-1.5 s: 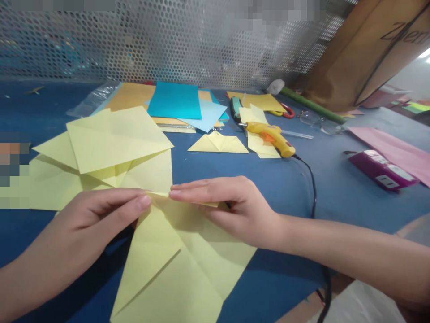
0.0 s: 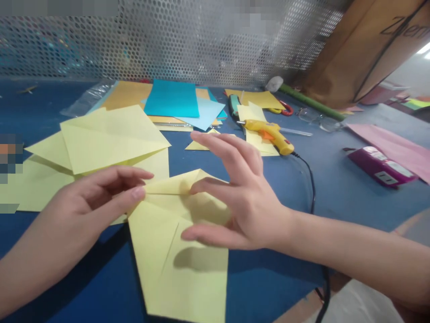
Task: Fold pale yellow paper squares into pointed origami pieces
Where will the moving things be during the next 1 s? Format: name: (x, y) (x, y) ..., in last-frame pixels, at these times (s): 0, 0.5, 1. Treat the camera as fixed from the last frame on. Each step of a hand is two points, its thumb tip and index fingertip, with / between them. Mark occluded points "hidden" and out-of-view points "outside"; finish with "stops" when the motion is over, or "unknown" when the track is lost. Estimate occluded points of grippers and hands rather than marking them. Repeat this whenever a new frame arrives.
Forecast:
creased pale yellow origami paper: (183, 235) (182, 197) (158, 153)
right hand: (173, 237)/(192, 201) (184, 221)/(191, 215) (205, 181)/(210, 200)

